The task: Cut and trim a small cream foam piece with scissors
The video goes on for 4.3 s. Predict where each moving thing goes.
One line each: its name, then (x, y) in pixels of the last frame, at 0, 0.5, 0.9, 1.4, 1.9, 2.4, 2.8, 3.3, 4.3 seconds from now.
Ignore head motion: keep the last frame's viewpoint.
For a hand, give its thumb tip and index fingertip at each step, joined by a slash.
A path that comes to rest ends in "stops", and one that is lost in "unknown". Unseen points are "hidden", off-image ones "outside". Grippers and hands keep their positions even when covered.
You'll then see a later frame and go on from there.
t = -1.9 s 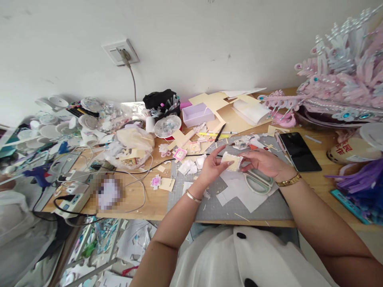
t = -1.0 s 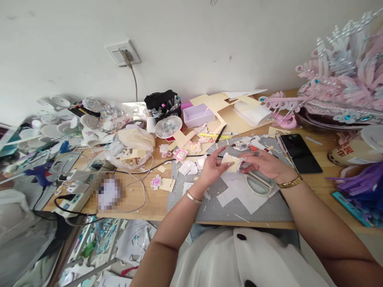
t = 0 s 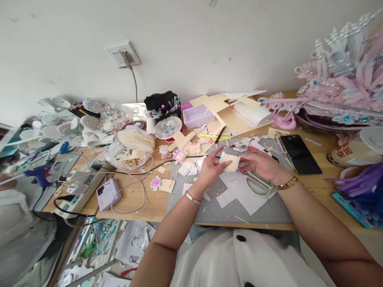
small cream foam piece: (230, 162) (229, 162) (229, 162) (229, 162) (228, 158) (230, 160) (235, 172) (232, 171) (226, 161)
left hand: (233, 161)/(224, 148) (233, 162)/(224, 147) (233, 162)/(224, 147) (233, 162)/(224, 147) (231, 158)/(222, 149) (235, 165)/(231, 158) (238, 174)/(233, 170) (236, 169)/(230, 169) (229, 160)/(226, 159)
right hand: (239, 155)/(237, 157) (239, 157)/(238, 157) (239, 159)/(238, 159) (238, 158)/(237, 159) (233, 159)/(235, 158) (238, 160)/(238, 160) (241, 166)/(239, 168) (250, 140)/(249, 150) (247, 150)/(257, 146)

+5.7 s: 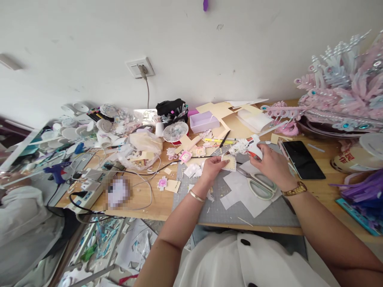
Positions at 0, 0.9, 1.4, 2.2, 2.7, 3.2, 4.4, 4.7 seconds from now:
small cream foam piece: (229, 163) (228, 162) (227, 161) (226, 160) (225, 159) (225, 158) (236, 166) (238, 175)
left hand: (232, 161)/(227, 163) (232, 159)/(224, 163) (231, 159)/(224, 162) (229, 157)/(223, 161) (228, 156)/(223, 160) (228, 156)/(223, 159) (236, 166)/(232, 165) (242, 175)/(238, 173)
right hand: (252, 156)/(256, 148) (254, 155)/(258, 148) (254, 155)/(258, 148) (256, 153)/(259, 147) (257, 153)/(260, 147) (258, 153)/(261, 147) (251, 159)/(259, 152) (249, 152)/(248, 154)

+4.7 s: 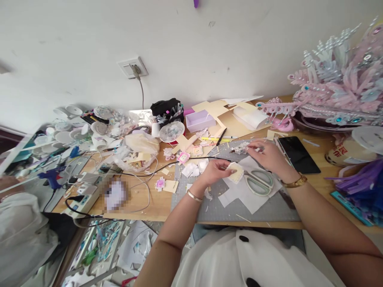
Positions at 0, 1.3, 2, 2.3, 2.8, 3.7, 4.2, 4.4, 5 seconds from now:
thin metal tweezers: (250, 148) (246, 161) (245, 163) (245, 163) (244, 163) (245, 160) stops
right hand: (245, 149)/(244, 151) (235, 167)/(238, 169) (236, 166)/(237, 171) (235, 166)/(236, 171) (234, 167)/(234, 169) stops

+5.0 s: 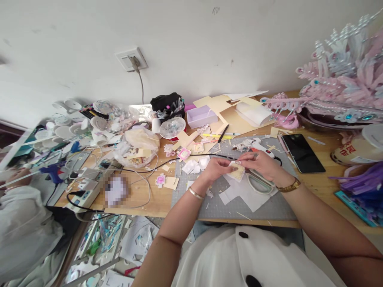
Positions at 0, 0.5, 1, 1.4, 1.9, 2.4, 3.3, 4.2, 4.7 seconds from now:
thin metal tweezers: (248, 158) (248, 157) (247, 158) (249, 157) (249, 157) (248, 157) (263, 150) (250, 157) (248, 158)
left hand: (242, 171)/(236, 169) (240, 169)/(236, 168) (242, 170)/(235, 168) (241, 168)/(236, 167) (241, 168)/(237, 167) (242, 169)/(236, 168) (239, 163)/(235, 163) stops
right hand: (237, 163)/(236, 165) (237, 162)/(236, 164) (236, 162)/(236, 164) (238, 158)/(240, 163) (237, 163)/(236, 163) (236, 162)/(236, 163) (256, 149)/(247, 151) (239, 160)/(240, 162) (237, 160)/(238, 160)

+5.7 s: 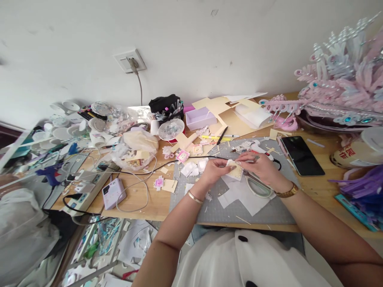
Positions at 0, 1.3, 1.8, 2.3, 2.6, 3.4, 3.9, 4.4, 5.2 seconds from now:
right hand: (237, 162)/(236, 163) (240, 161)/(240, 161) (238, 163)/(238, 162) (239, 162)/(239, 161) (239, 159)/(239, 161) (237, 163)/(238, 162) (243, 153)/(242, 156) (241, 154)/(242, 159) (240, 162)/(242, 161)

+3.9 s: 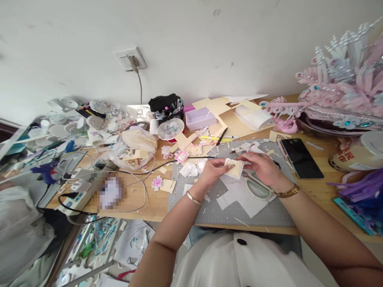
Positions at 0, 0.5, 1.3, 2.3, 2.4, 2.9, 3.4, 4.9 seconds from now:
right hand: (243, 154)/(242, 158) (241, 155)/(242, 160) (239, 164)/(241, 162) stops

